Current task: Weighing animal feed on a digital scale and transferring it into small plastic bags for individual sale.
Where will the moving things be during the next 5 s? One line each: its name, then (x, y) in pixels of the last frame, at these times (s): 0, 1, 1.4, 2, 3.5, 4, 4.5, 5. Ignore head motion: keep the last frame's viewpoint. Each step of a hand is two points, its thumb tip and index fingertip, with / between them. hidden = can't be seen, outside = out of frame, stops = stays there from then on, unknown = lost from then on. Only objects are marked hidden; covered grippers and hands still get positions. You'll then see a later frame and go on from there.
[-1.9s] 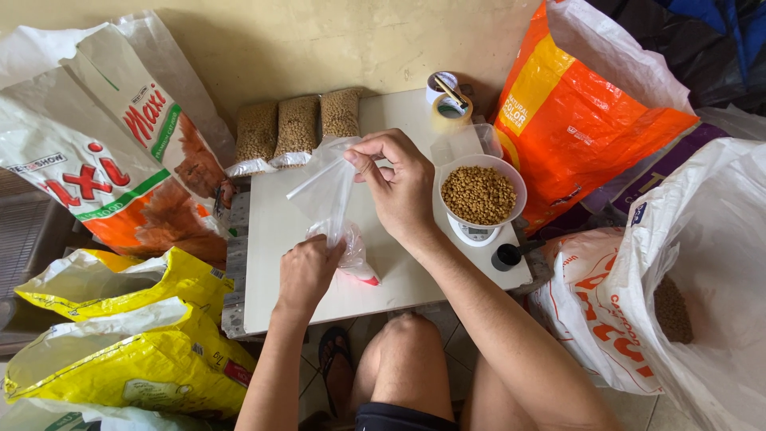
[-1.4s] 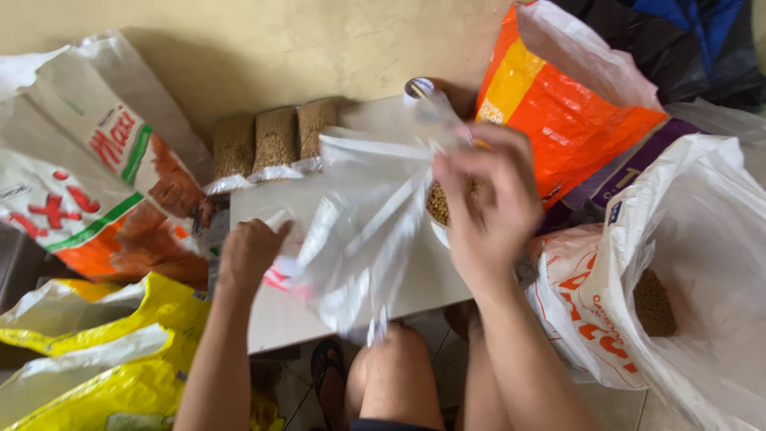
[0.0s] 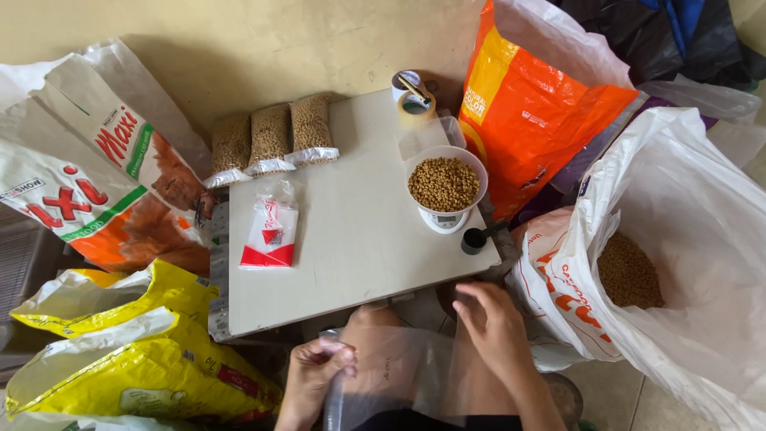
clear plastic bag: (395, 374) (485, 376) (463, 360) (465, 366) (457, 355) (470, 344) (483, 359) (481, 352)
left hand: (353, 351)/(351, 357) (443, 338)/(429, 314) (463, 354)/(455, 353) (453, 345)/(455, 349) (439, 342)/(446, 344) (440, 330)/(438, 340) (467, 364)/(450, 336) (461, 331)/(450, 338)
right hand: (457, 305)/(457, 291) (561, 386)/(546, 372) (448, 316)/(464, 346) (465, 352)/(469, 345) (468, 353)/(470, 347) (501, 348)/(497, 345) (500, 340)/(498, 349) (487, 370)/(489, 360)

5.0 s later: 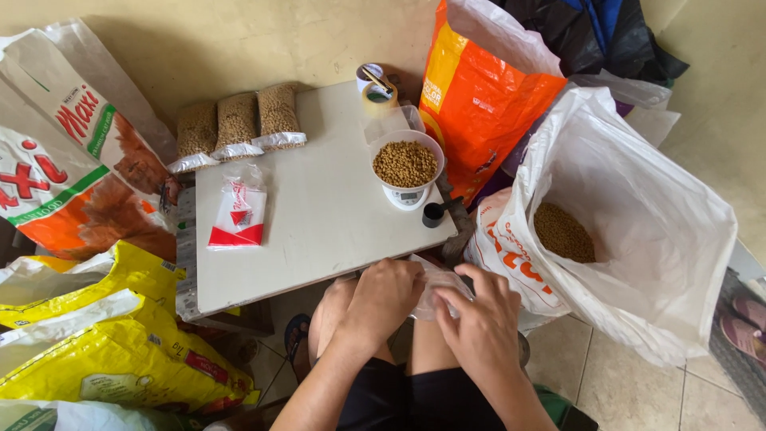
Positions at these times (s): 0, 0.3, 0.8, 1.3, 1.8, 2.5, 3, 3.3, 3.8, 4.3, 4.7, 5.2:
clear plastic bag: (436, 291) (423, 283) (404, 202) (275, 163) (302, 184) (265, 130) (309, 185) (310, 174) (323, 173) (322, 178) (324, 171) (311, 181)
black measuring scoop: (434, 214) (434, 214) (435, 213) (436, 211) (438, 219) (418, 125) (406, 144) (422, 146) (406, 144) (352, 156) (355, 113) (377, 99)
left hand: (419, 278)/(409, 285) (402, 263)/(402, 257) (365, 192)/(383, 195) (242, 129)/(250, 137) (317, 163)/(330, 162) (246, 123)/(263, 105) (344, 163)/(350, 148) (346, 157)/(347, 140) (339, 155)/(342, 136) (331, 150)/(329, 131) (325, 160)/(327, 156) (337, 167)/(334, 149)
right hand: (439, 301)/(441, 293) (463, 305)/(441, 281) (421, 221)/(410, 179) (437, 196)/(447, 192) (442, 189)/(437, 193) (423, 128)/(422, 125) (417, 141)/(416, 134) (419, 146)/(420, 142) (409, 134)/(411, 132) (359, 149)/(353, 143) (360, 114)/(360, 105) (383, 103)/(383, 95)

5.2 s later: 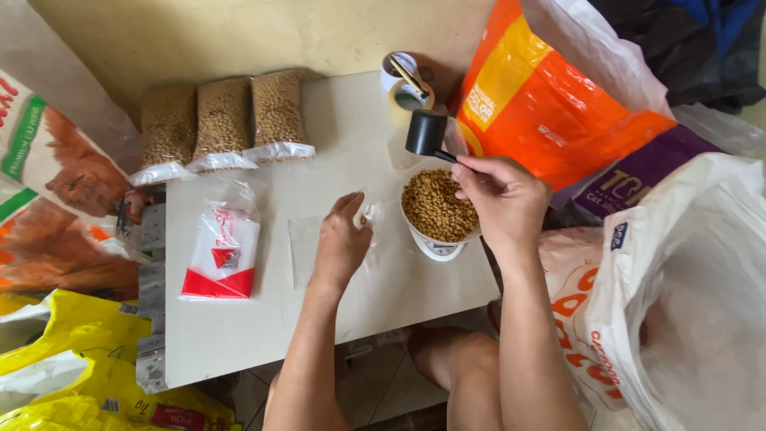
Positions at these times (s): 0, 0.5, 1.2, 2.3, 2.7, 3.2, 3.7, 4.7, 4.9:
clear plastic bag: (329, 243) (350, 234) (370, 221) (377, 215) (376, 209) (384, 210) (388, 212) (377, 211) (381, 211)
black measuring scoop: (427, 134) (461, 151) (453, 180) (473, 182) (467, 181) (463, 190) (440, 171) (451, 187) (467, 189)
left hand: (366, 228)/(363, 198) (370, 216)/(375, 187) (374, 215)/(381, 191) (384, 204)/(386, 225) (382, 202)/(387, 222) (385, 207)/(390, 226) (392, 207)/(394, 228) (372, 208)/(377, 225) (377, 208)/(382, 225)
right hand: (457, 171)/(461, 160) (490, 176)/(492, 163) (482, 196)/(476, 183) (483, 208)/(480, 200) (477, 202)/(475, 196) (485, 207)/(483, 203) (463, 206)/(462, 199) (479, 213)/(474, 197) (490, 213)/(489, 201)

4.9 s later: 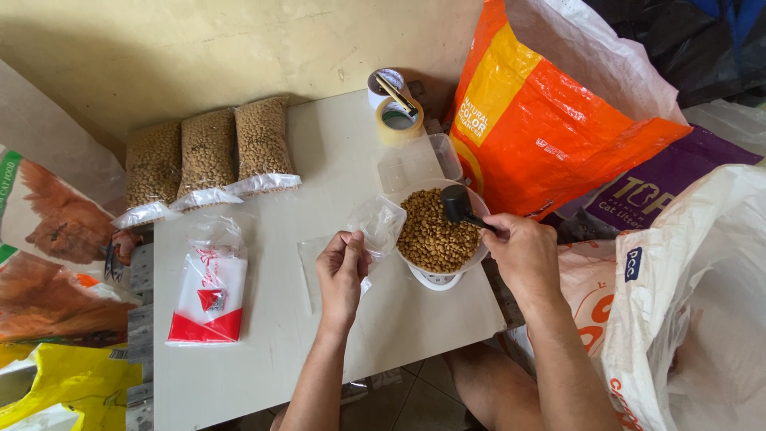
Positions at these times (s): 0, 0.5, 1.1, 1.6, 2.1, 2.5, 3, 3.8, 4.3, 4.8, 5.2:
black measuring scoop: (457, 205) (450, 215) (433, 191) (389, 199) (401, 192) (435, 184) (411, 199) (445, 203) (438, 196) (384, 201) (454, 193)
right hand: (484, 230)/(482, 217) (460, 245)/(457, 238) (452, 228)/(451, 217) (415, 233)/(411, 226) (435, 228)/(427, 221) (458, 211)/(457, 200) (440, 222)/(432, 211) (465, 235)/(458, 223) (468, 218)/(467, 209) (417, 231)/(412, 222) (481, 215)/(476, 205)

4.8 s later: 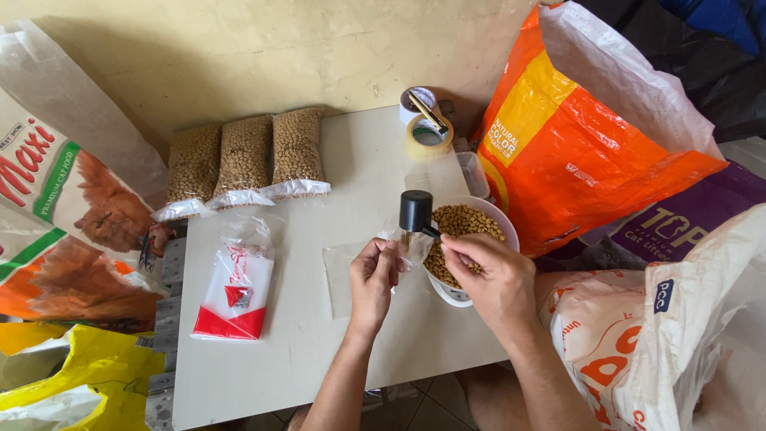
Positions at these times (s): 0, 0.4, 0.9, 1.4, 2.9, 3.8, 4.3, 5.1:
black measuring scoop: (416, 213) (482, 211) (499, 238) (486, 225) (437, 230) (475, 212) (485, 222) (466, 213)
right hand: (447, 245)/(442, 235) (508, 235)/(504, 224) (505, 262)/(502, 254) (502, 241)/(501, 235) (467, 246)/(465, 237) (496, 238)/(494, 229) (495, 256)/(494, 248) (488, 239)/(488, 235)

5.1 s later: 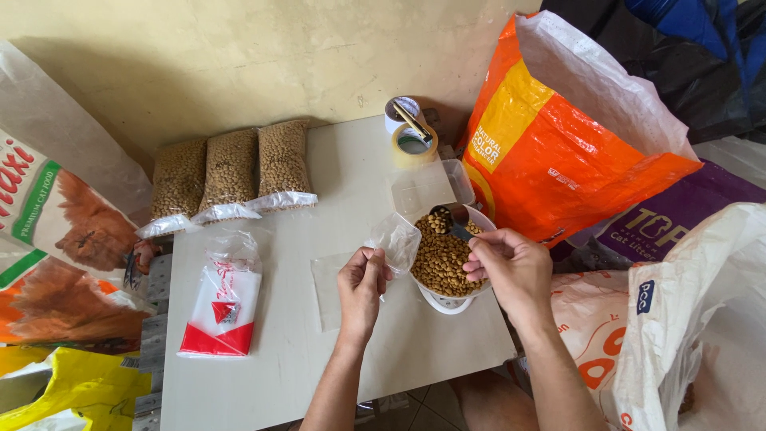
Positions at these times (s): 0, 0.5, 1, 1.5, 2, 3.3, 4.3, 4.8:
black measuring scoop: (449, 220) (401, 224) (441, 218) (456, 228) (473, 228) (400, 222) (437, 220) (467, 227)
right hand: (471, 245)/(471, 241) (425, 254)/(421, 249) (459, 238)/(456, 232) (474, 247)/(475, 240) (491, 251)/(490, 244) (428, 250)/(423, 242) (466, 243)/(462, 232) (487, 252)/(485, 239)

